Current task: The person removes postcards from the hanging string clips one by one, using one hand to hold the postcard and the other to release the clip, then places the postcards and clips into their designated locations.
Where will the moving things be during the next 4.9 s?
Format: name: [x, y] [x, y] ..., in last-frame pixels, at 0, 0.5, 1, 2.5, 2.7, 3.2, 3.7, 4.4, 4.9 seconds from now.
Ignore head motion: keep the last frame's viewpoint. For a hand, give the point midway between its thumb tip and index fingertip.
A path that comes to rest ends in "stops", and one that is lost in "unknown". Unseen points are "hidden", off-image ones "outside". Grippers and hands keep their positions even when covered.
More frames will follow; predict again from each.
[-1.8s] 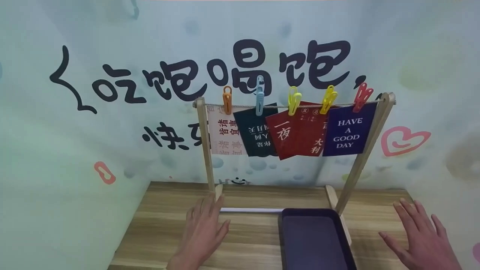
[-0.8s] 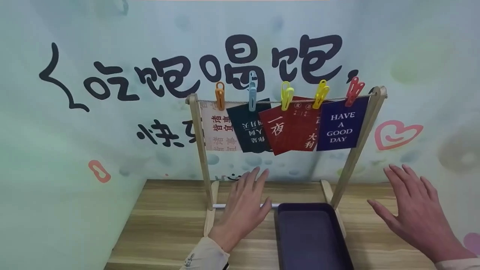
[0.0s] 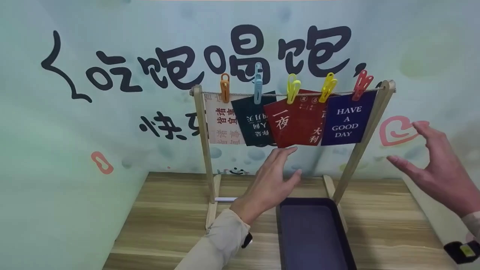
blue HAVE A GOOD DAY postcard: [347, 119] [347, 119] [347, 119] [350, 123] [352, 125] [351, 127] [350, 126] [346, 132] [341, 145]
red clothespin: [361, 85] [361, 85] [361, 85] [360, 84] [360, 87] [363, 91] [365, 89] [375, 84] [364, 108]
left hand: [298, 153] [308, 143] [316, 137] [331, 141] [332, 143] [329, 143] [328, 143] [325, 148] [321, 161]
right hand: [399, 135] [399, 111] [378, 88] [356, 72] [358, 75] [362, 81] [368, 81] [383, 78] [373, 106]

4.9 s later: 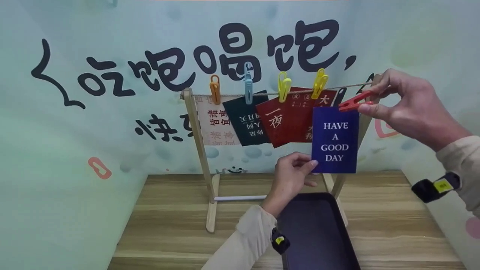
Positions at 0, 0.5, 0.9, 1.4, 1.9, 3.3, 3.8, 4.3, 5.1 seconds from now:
blue HAVE A GOOD DAY postcard: [335, 140] [313, 161] [299, 177] [279, 192] [260, 213] [252, 234] stops
red clothespin: [355, 101] [338, 132] [325, 154] [315, 178] [312, 196] [305, 211] stops
left hand: [315, 156] [296, 175] [285, 190] [266, 205] [248, 225] [241, 244] stops
right hand: [363, 98] [339, 127] [327, 150] [316, 175] [312, 191] [308, 206] stops

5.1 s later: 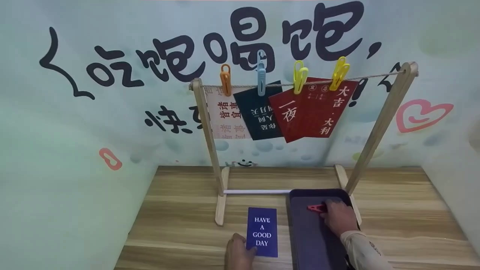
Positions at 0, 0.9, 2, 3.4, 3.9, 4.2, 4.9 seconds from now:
blue HAVE A GOOD DAY postcard: [262, 232] [271, 242] stops
left hand: [249, 239] [268, 225] [293, 155] [296, 117] [299, 119] [300, 124] [301, 127]
right hand: [322, 205] [321, 185] [331, 135] [328, 74] [332, 67] [333, 67] [341, 69]

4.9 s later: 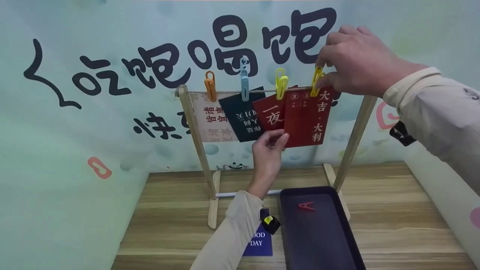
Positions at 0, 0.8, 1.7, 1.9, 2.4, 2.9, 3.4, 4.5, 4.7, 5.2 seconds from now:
red 大吉大利 postcard: [307, 117] [305, 119] [300, 141] [300, 149] [291, 169] [273, 190] [266, 207] [255, 234] stops
golden yellow clothespin: [317, 81] [323, 77] [323, 110] [319, 122] [319, 138] [319, 157] [316, 179] [308, 213] [307, 216] [307, 217]
left hand: [286, 127] [283, 130] [281, 152] [281, 160] [273, 179] [259, 198] [254, 215] [242, 239] stops
right hand: [318, 71] [327, 72] [335, 109] [328, 120] [325, 132] [322, 153] [319, 175] [309, 207] stops

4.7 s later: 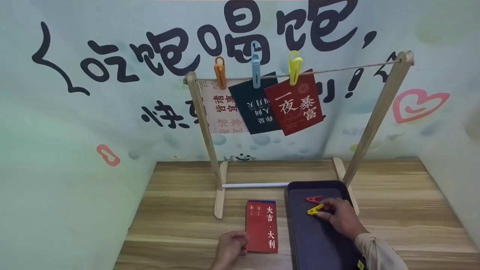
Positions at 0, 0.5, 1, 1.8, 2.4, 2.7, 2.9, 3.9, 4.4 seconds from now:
left hand: [247, 231] [246, 231] [245, 231] [245, 229] [242, 217] [252, 199] [257, 189] [277, 132] [282, 119]
right hand: [317, 203] [318, 203] [320, 204] [321, 206] [317, 199] [324, 183] [328, 173] [316, 121] [301, 75]

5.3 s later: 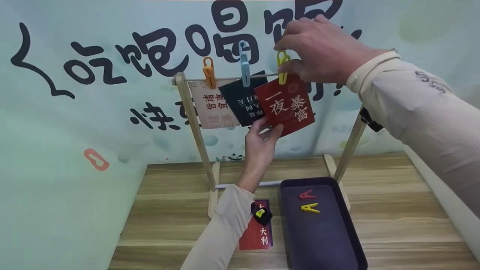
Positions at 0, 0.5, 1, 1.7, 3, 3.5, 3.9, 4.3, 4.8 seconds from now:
red 一夜暴富 postcard: [284, 105] [283, 108] [285, 110] [285, 116] [271, 157] [260, 178] [254, 191] [251, 207] [256, 228]
pale lemon-yellow clothespin: [283, 67] [282, 69] [286, 69] [292, 56] [309, 115] [308, 150] [305, 164] [307, 182] [308, 201]
left hand: [276, 115] [279, 120] [281, 123] [279, 131] [262, 167] [250, 185] [245, 197] [242, 212] [245, 234]
right hand: [279, 56] [280, 57] [282, 58] [294, 40] [314, 110] [312, 145] [309, 159] [311, 176] [311, 194]

